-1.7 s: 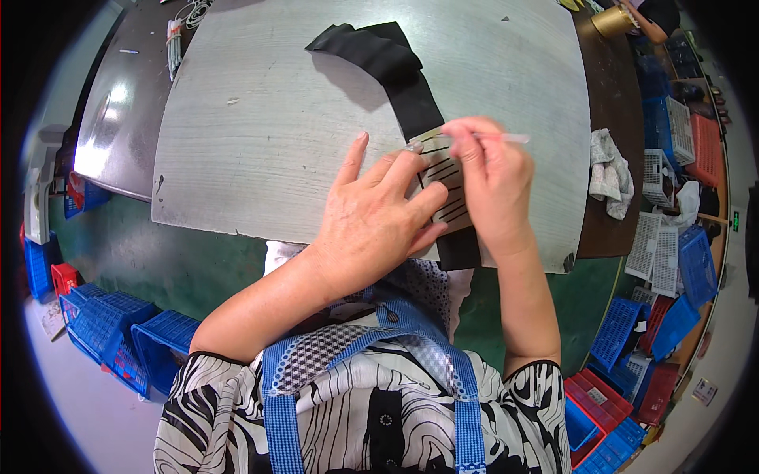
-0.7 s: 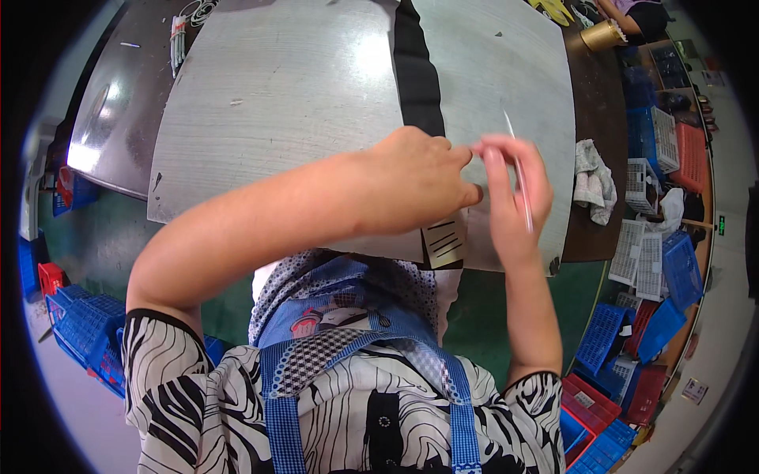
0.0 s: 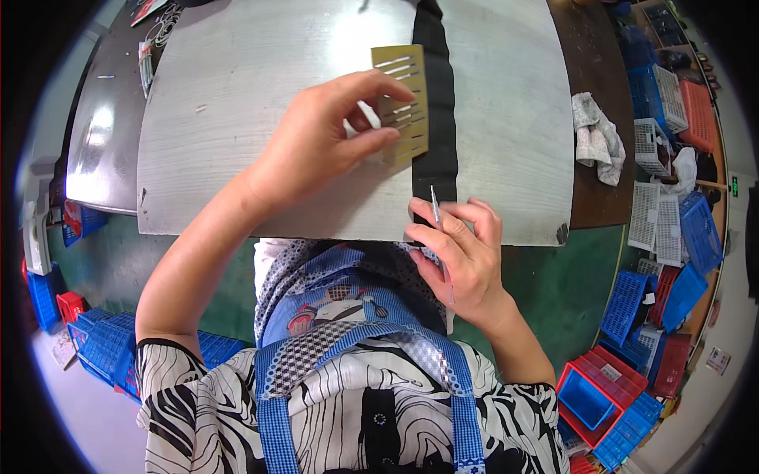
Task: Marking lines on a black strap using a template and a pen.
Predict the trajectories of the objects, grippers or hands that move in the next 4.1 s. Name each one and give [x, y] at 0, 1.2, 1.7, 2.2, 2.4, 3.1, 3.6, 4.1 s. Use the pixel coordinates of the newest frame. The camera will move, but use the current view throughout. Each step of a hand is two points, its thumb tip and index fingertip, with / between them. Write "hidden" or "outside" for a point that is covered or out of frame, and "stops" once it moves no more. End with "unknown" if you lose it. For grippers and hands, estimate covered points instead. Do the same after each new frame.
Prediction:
black strap: [440, 130] [421, 72] stops
slotted yellowish template: [402, 104] [443, 149] stops
thin translucent pen: [441, 235] [500, 224] [519, 185] [519, 159] [501, 157] [508, 119] [480, 111] [506, 91]
left hand: [386, 136]/[406, 97] [421, 176]/[450, 144] [424, 184]/[448, 138] [428, 184]/[441, 108] [429, 185]/[440, 103] [425, 187]/[434, 155] stops
right hand: [421, 247]/[416, 228] [461, 199]/[458, 196] [473, 166]/[465, 165] [481, 145]/[475, 143] [466, 142]/[462, 144] [477, 108]/[470, 112] [454, 103]/[449, 107] [473, 85]/[467, 90]

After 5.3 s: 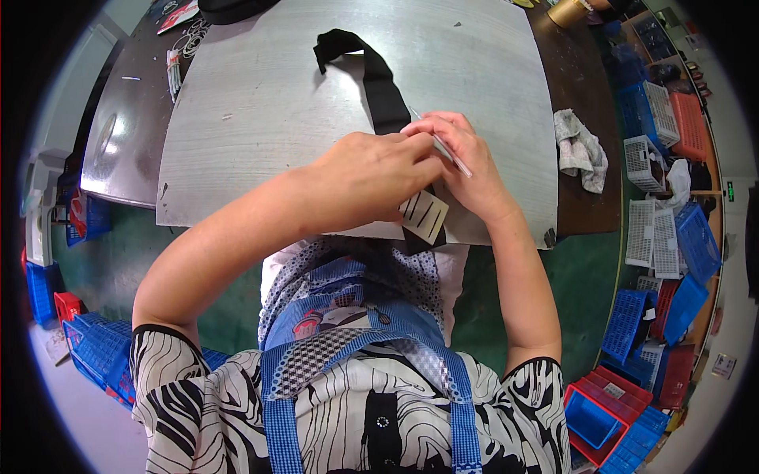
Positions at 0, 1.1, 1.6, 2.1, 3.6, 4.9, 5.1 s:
black strap: [387, 107] [414, 221] [418, 224] [418, 224] [418, 224] [400, 109] [401, 114]
slotted yellowish template: [422, 211] [409, 158] [405, 160] [405, 160] [405, 160] [405, 160] [420, 198]
thin translucent pen: [444, 146] [453, 235] [476, 199] [461, 192] [432, 138] [437, 54] [426, 46]
left hand: [402, 201]/[428, 177] [391, 182]/[409, 147] [395, 188]/[414, 151] [398, 195]/[406, 140] [396, 206]/[403, 176] [402, 235]/[415, 208] [396, 212]/[423, 195]
right hand: [419, 153]/[410, 132] [424, 234]/[431, 219] [440, 188]/[436, 191] [430, 180]/[425, 182] [410, 129]/[409, 135] [390, 66]/[411, 50] [390, 53]/[406, 41]

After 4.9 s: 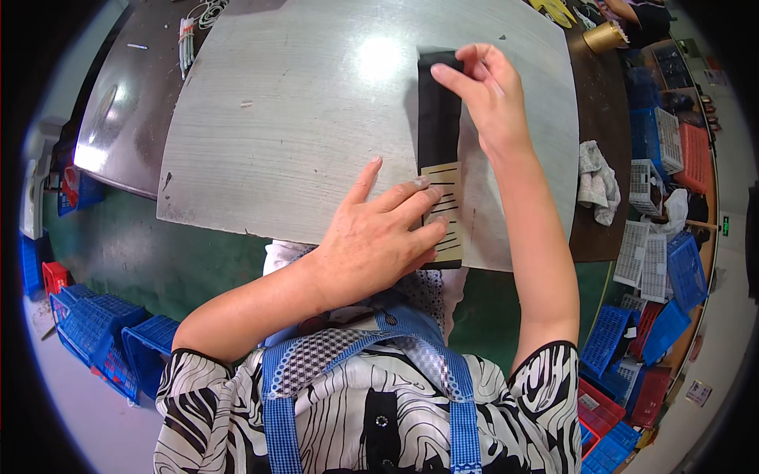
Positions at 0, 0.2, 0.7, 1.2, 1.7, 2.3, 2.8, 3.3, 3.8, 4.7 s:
black strap: [439, 124] [435, 126] [426, 128] [426, 205] [430, 207] [440, 206] stops
slotted yellowish template: [442, 211] [446, 218] [424, 209] [435, 123] [439, 123] stops
thin translucent pen: [480, 69] [466, 55] [451, 66] [456, 64] [462, 64] [498, 163] [487, 156] [500, 137] [500, 122] [488, 95]
left hand: [421, 251]/[439, 226] [419, 228]/[448, 214] [388, 194]/[399, 177] [412, 149]/[437, 115] [416, 156]/[440, 130] [419, 148]/[447, 129] [419, 148]/[444, 123] [422, 152]/[445, 94] [421, 152]/[444, 90] [419, 155]/[440, 128]
right hand: [430, 72]/[453, 58] [428, 56]/[446, 46] [417, 63]/[433, 55] [421, 57]/[429, 52] [428, 57]/[435, 54] [470, 151]/[458, 151] [464, 143]/[456, 150] [475, 125]/[469, 131] [471, 112]/[465, 119] [458, 88]/[455, 93]

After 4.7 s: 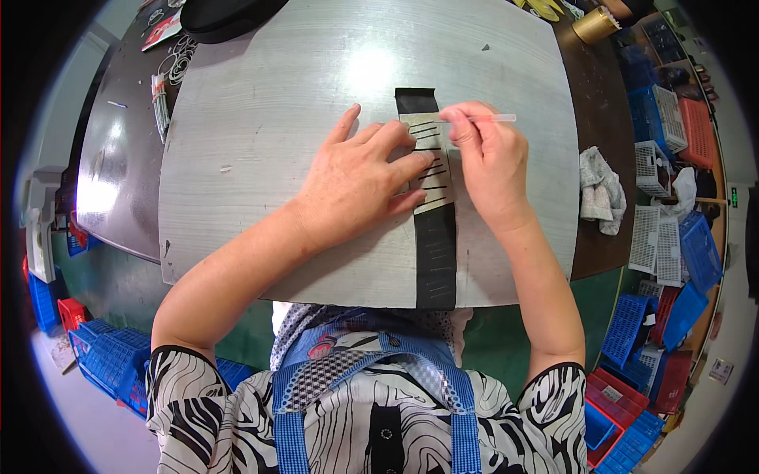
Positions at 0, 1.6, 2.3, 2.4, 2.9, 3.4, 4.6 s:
black strap: [435, 243] [507, 269] [540, 229] [532, 232] [598, 246] hidden hidden
slotted yellowish template: [431, 164] [395, 116] [408, 129] [408, 129] [408, 129] [408, 129] [383, 98]
thin translucent pen: [477, 118] hidden [542, 255] hidden hidden hidden [422, 126]
black strap roll: [231, 14] [231, 14] [231, 14] [231, 14] [231, 14] [231, 14] outside
left hand: [411, 192]/[429, 161] [373, 129]/[382, 87] [462, 285]/[473, 262] [461, 283]/[477, 257] [438, 257]/[452, 233] [470, 357]/[484, 337] [346, 22]/outside
right hand: [444, 116]/[441, 121] [522, 244]/[540, 238] [545, 241]/[537, 232] [547, 228]/[544, 216] [604, 271]/[600, 269] [533, 303]/[526, 299] [395, 148]/[397, 105]

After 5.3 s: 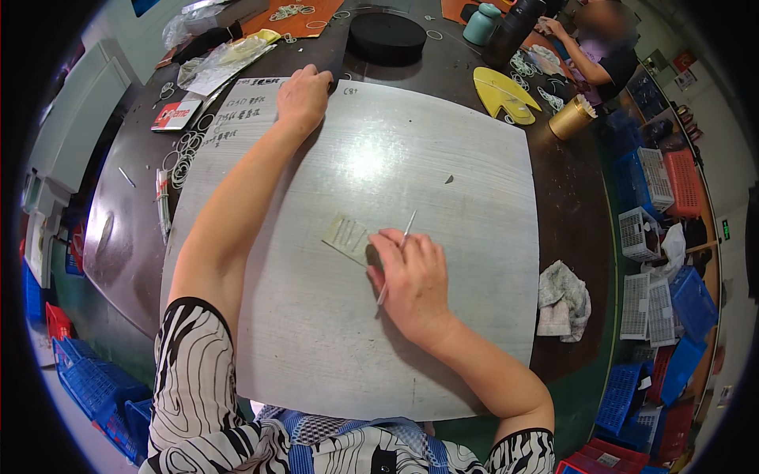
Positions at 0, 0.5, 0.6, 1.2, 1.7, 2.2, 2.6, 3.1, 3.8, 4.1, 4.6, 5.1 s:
slotted yellowish template: [351, 239] [389, 233] [385, 230] [428, 280] [453, 312] [427, 319] [460, 315] [448, 314] [465, 298] [457, 316] [457, 316] [461, 357]
thin translucent pen: [397, 255] [440, 213] [437, 218] [520, 251] [575, 276] [450, 287] [526, 260] [526, 287] [524, 329] [522, 349] [506, 384] [576, 278]
black strap: [334, 57] [305, 148] [307, 166] [337, 297] stops
stained white rag: [563, 301] [563, 301] [563, 301] [563, 301] [552, 284] [430, 308] [494, 277] [475, 310] [452, 335] [488, 360] [470, 369] [548, 287]
left hand: [323, 88]/[327, 83] [298, 226]/[304, 221] [310, 251]/[314, 248] [378, 362]/[393, 338] [414, 326]/[434, 309] [417, 377]/[425, 326] [431, 374]/[448, 318] [417, 344]/[431, 310] [413, 364]/[433, 319] [416, 363]/[436, 305] [463, 443]/[472, 390] [438, 394]/[456, 346]
right hand: [372, 270]/[372, 242] [398, 250]/[414, 224] [398, 252]/[412, 227] [433, 273]/[436, 260] [554, 266]/[568, 255] [423, 289]/[436, 285] [493, 266]/[505, 264] [475, 288]/[488, 276] [442, 320]/[454, 318] [485, 351]/[492, 343] [508, 369]/[488, 376] [540, 280]/[556, 261]

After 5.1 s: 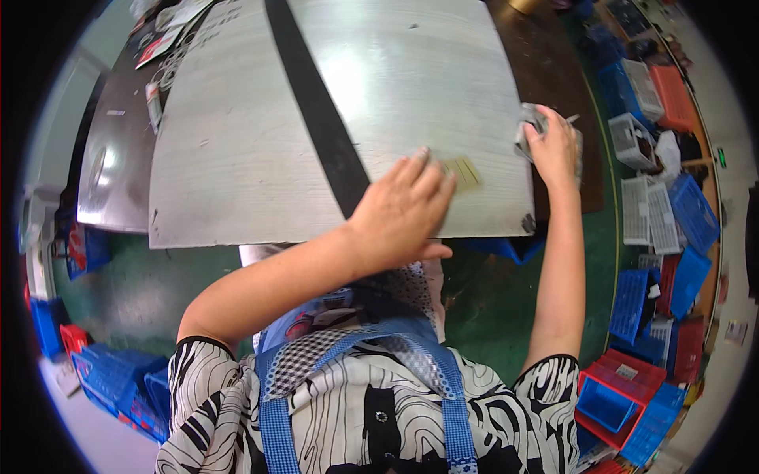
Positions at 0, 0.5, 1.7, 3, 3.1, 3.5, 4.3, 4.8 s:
slotted yellowish template: [457, 175] [330, 160] [360, 182] stops
thin translucent pen: [562, 123] [425, 206] [445, 220] [442, 188] [411, 196] [416, 172] [397, 157] [409, 132]
black strap: [320, 113] [313, 89] [329, 103] stops
stained white rag: [536, 133] [552, 142] stops
left hand: [442, 240]/[450, 175] [340, 158]/[329, 105] [355, 217]/[366, 182] [363, 226]/[350, 156] [363, 225]/[349, 153] [364, 227]/[352, 160] [364, 231]/[359, 204] [370, 231]/[364, 205]
right hand: [526, 127]/[537, 108] [388, 220]/[381, 209] [469, 224]/[441, 167] [409, 182]/[407, 186] [376, 193]/[375, 195] [385, 169]/[388, 172] [361, 156]/[361, 162] [375, 132]/[378, 138]

